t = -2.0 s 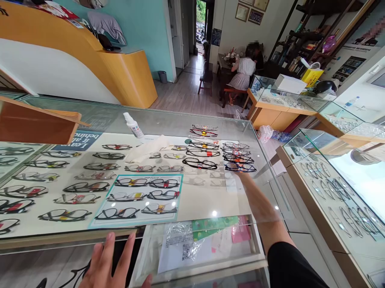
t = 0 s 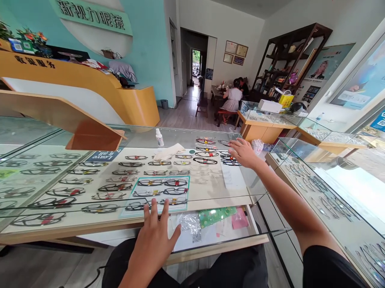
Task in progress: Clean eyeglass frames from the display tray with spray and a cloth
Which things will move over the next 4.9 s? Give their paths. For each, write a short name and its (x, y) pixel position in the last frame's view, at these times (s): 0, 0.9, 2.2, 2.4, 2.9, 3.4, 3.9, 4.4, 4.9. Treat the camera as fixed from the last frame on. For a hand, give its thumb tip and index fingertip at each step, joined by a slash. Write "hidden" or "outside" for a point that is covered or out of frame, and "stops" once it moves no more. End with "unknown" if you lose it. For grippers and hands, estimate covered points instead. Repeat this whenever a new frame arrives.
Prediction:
thin eyeglasses with red tag: (227, 143) (224, 183) (232, 166) (232, 166) hidden hidden hidden hidden hidden
thin dark metal eyeglasses: (228, 154) (228, 154) (228, 154) (228, 154) (228, 154) (228, 154) (229, 153) (227, 148) (214, 225)
right hand: (229, 150)/(228, 145) (221, 195)/(223, 182) (226, 171)/(229, 167) (225, 170)/(229, 166) (222, 173)/(222, 170) (199, 234)/(215, 232) (230, 154)/(230, 154) (227, 152)/(228, 150) (224, 235)/(217, 232)

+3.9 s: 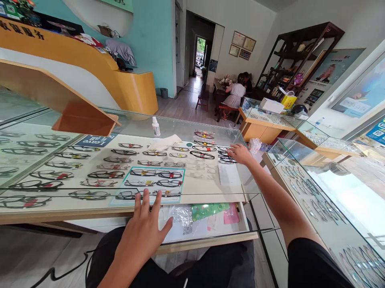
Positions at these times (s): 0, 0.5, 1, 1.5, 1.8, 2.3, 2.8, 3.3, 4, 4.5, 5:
thin dark metal eyeglasses: (227, 150) (226, 145) (206, 222) (223, 182) (227, 174) (228, 168) (228, 168) (227, 168) (227, 167) (230, 164) (230, 163)
right hand: (228, 151)/(228, 150) (226, 149)/(226, 146) (216, 234)/(209, 229) (219, 193)/(223, 183) (223, 182)/(227, 174) (224, 175)/(228, 169) (226, 173)/(227, 168) (221, 167)/(223, 165) (220, 167)/(222, 163) (231, 166)/(230, 165) (231, 166)/(230, 165)

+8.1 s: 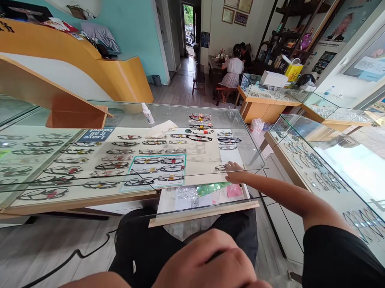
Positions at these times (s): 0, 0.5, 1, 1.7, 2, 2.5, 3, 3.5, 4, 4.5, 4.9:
black-rimmed eyeglasses: (224, 168) (227, 156) stops
dark blue-purple eyeglasses: (229, 140) (229, 140) (229, 140) (229, 140) (229, 140) (228, 139) (223, 170) (232, 172) (231, 161) stops
right hand: (226, 177)/(225, 171) (231, 166)/(228, 156) (230, 165)/(230, 156) (229, 165)/(229, 157) (215, 189)/(216, 189) (228, 145)/(229, 145) (231, 176)/(225, 174) (229, 185)/(230, 175) (228, 174)/(230, 162) (227, 171)/(230, 163) (223, 176)/(230, 172)

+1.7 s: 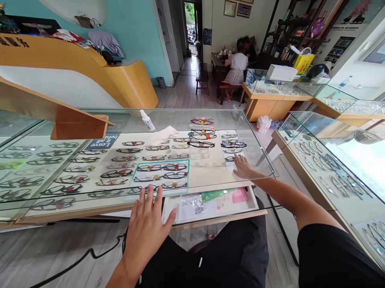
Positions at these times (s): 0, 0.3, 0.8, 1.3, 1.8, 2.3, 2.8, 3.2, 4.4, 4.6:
dark blue-purple eyeglasses: (233, 144) (233, 144) (232, 144) (227, 182) (237, 178) (236, 165) (235, 166) (236, 166) (230, 162) (230, 162)
left hand: (174, 208)/(161, 187) (174, 211)/(161, 188) (173, 213)/(162, 191) (173, 215)/(164, 193) (173, 217)/(165, 194) (173, 216)/(165, 194) (173, 215)/(165, 194) (172, 215)/(165, 194) (171, 216)/(155, 195) (171, 217)/(155, 195)
right hand: (234, 171)/(234, 161) (219, 201)/(220, 199) (231, 152)/(233, 151) (235, 192)/(228, 187) (234, 194)/(236, 182) (233, 180)/(235, 167) (232, 177)/(235, 168) (228, 184)/(235, 178) unknown

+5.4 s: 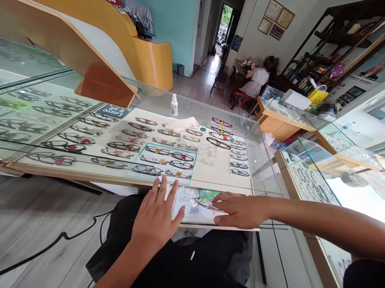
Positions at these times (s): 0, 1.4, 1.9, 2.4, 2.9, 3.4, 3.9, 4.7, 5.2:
red eyeglasses with yellow tag: (222, 122) (222, 122) (222, 122) (222, 122) (222, 122) (220, 123) (219, 126) (215, 160) (216, 152)

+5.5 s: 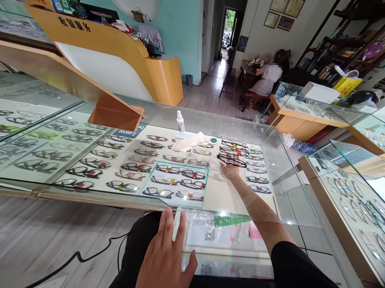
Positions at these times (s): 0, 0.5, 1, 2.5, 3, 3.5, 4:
dark eyeglasses with small tag: (234, 145) (234, 145) (234, 145) (226, 250) (224, 187) (226, 169) (228, 169)
right hand: (221, 164)/(225, 155) (222, 163)/(223, 156) (197, 246)/(203, 245) outside/(225, 262) (221, 205)/(225, 187) (219, 180)/(225, 167) (221, 176)/(227, 165)

